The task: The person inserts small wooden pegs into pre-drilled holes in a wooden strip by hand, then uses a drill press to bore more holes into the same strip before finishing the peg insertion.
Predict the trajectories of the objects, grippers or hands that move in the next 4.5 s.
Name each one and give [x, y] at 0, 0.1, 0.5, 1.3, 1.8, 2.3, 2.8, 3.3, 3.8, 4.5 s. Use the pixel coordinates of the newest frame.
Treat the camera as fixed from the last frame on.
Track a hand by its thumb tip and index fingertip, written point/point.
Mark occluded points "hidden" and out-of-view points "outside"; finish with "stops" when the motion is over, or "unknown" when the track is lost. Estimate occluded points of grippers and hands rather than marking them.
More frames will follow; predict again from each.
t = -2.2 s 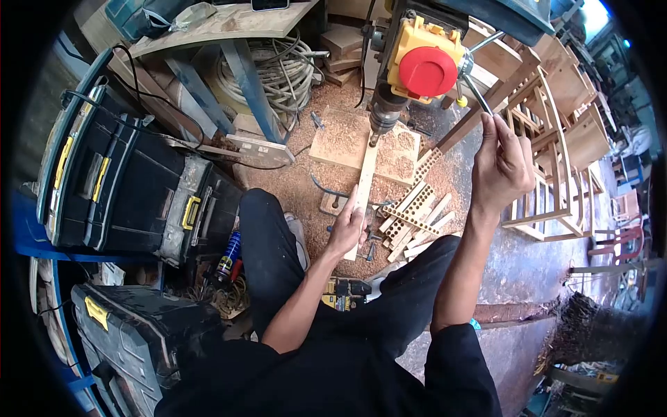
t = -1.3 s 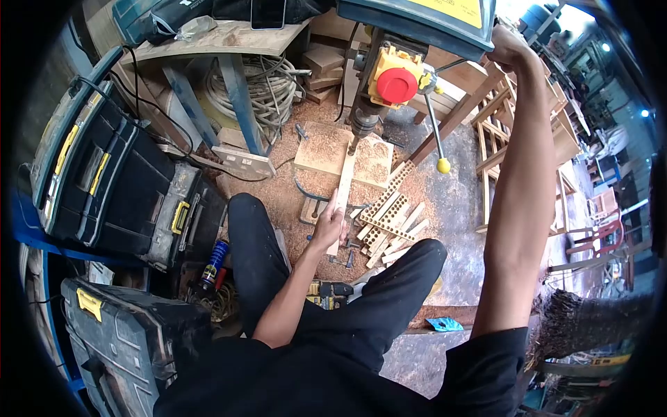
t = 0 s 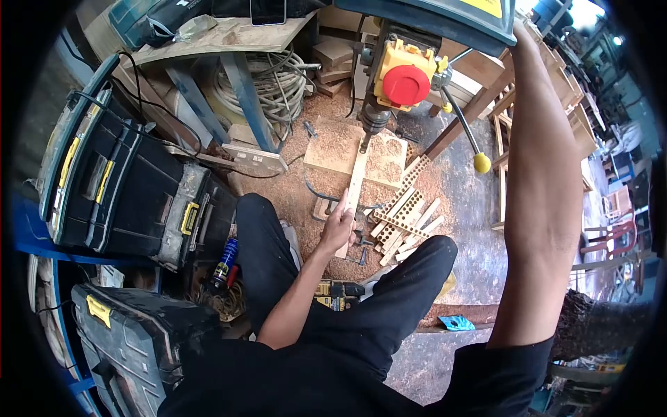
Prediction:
wooden strip with drilled holes: [354, 194] [355, 191] [355, 190] [355, 190] [356, 188] [355, 193] [355, 186] [356, 181] stops
right hand: [484, 24]/[492, 31] [482, 21]/[489, 27] [478, 13]/[484, 13] [504, 57]/[511, 66] [498, 98]/[498, 121] [483, 126]/[478, 149] [478, 22]/[494, 25] [484, 22]/[498, 27] [513, 49]/[515, 65] [504, 118]/[489, 139]

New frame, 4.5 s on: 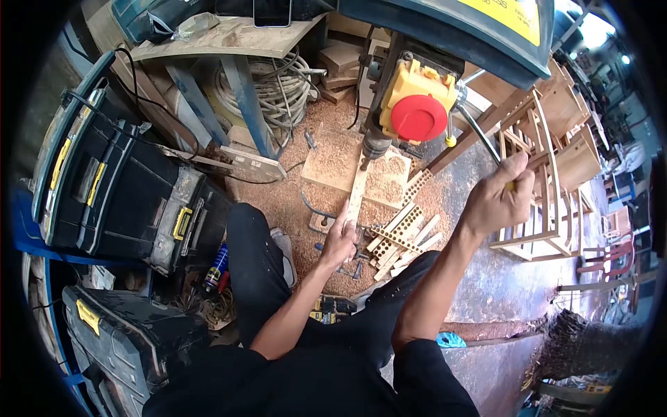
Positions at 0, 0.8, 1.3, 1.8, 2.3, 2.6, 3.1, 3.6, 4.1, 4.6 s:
right hand: [521, 155]/[501, 175] [528, 61]/[537, 85] [515, 42]/[517, 49] [542, 68]/[537, 84] [540, 106]/[531, 125] [531, 131]/[517, 156] [495, 174]/[480, 189] [546, 93]/[533, 107] [507, 29]/[516, 39] [549, 58]/[551, 57]

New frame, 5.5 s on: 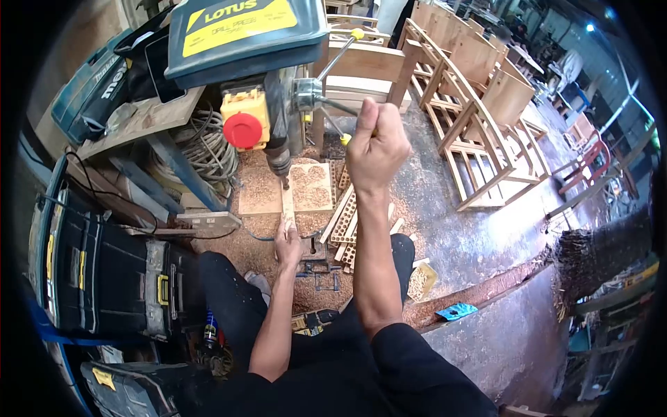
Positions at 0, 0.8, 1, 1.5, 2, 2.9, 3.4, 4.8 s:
left hand: [289, 228]/[281, 216] [293, 226]/[283, 215] [294, 225]/[283, 215] [292, 223]/[282, 213] [292, 222]/[281, 211] [295, 221]/[284, 211] [296, 219]/[285, 210] [291, 224]/[297, 232]
right hand: [370, 101]/[368, 126] [327, 105]/[367, 102] [333, 54]/[355, 47] [344, 64]/[361, 51] [342, 55]/[353, 48] [337, 72]/[357, 61] [337, 96]/[354, 96] [347, 50]/[360, 41]

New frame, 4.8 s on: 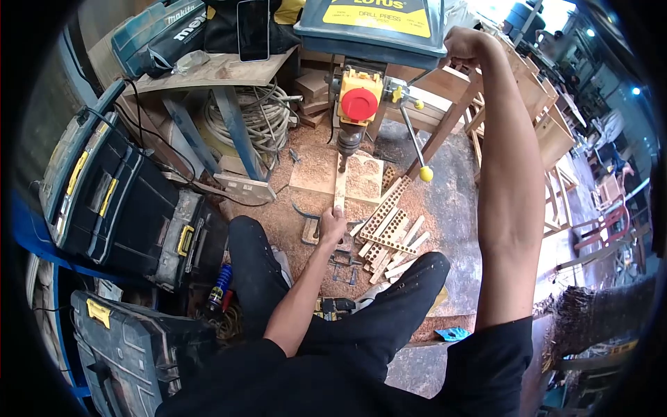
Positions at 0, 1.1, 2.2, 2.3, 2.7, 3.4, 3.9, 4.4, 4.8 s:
right hand: [439, 66]/[451, 62] [439, 52]/[449, 58] [437, 71]/[448, 62] [440, 75]/[453, 66] [437, 82]/[449, 78] [430, 111]/[440, 111] [428, 126]/[433, 127] [432, 79]/[449, 78] [430, 52]/[445, 61]

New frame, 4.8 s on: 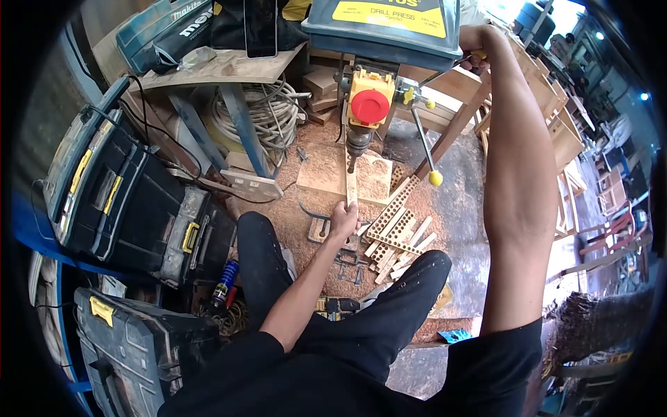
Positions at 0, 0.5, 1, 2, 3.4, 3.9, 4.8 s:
wooden strip with drilled holes: [351, 181] [339, 189] [299, 259] [344, 207] [345, 196] stops
left hand: [354, 202]/[355, 208] [342, 224]/[345, 229] [267, 267]/[261, 261] [342, 220]/[346, 231] [342, 208]/[345, 212] stops
right hand: [442, 52]/[457, 62] [434, 46]/[436, 51] [533, 68]/[525, 61] [466, 144]/[456, 144] [453, 44]/[458, 44] [461, 51]/[468, 48] [486, 33]/[465, 50]

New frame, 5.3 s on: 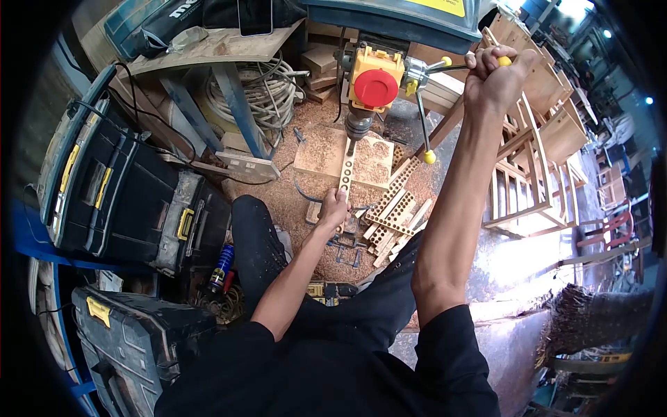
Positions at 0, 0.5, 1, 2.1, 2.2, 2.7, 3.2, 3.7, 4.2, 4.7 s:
left hand: [343, 189]/[344, 196] [342, 189]/[344, 196] [344, 189]/[347, 196] [342, 189]/[345, 194] [342, 189]/[343, 191] [342, 193]/[336, 188] [340, 202]/[337, 199] stops
right hand: [537, 59]/[496, 50] [530, 94]/[496, 107] [490, 144]/[463, 165] [420, 132]/[446, 144] [421, 126]/[438, 139] [460, 53]/[479, 47] [460, 55]/[464, 57] [456, 70]/[472, 66] [453, 107]/[455, 109] [453, 86]/[467, 98]

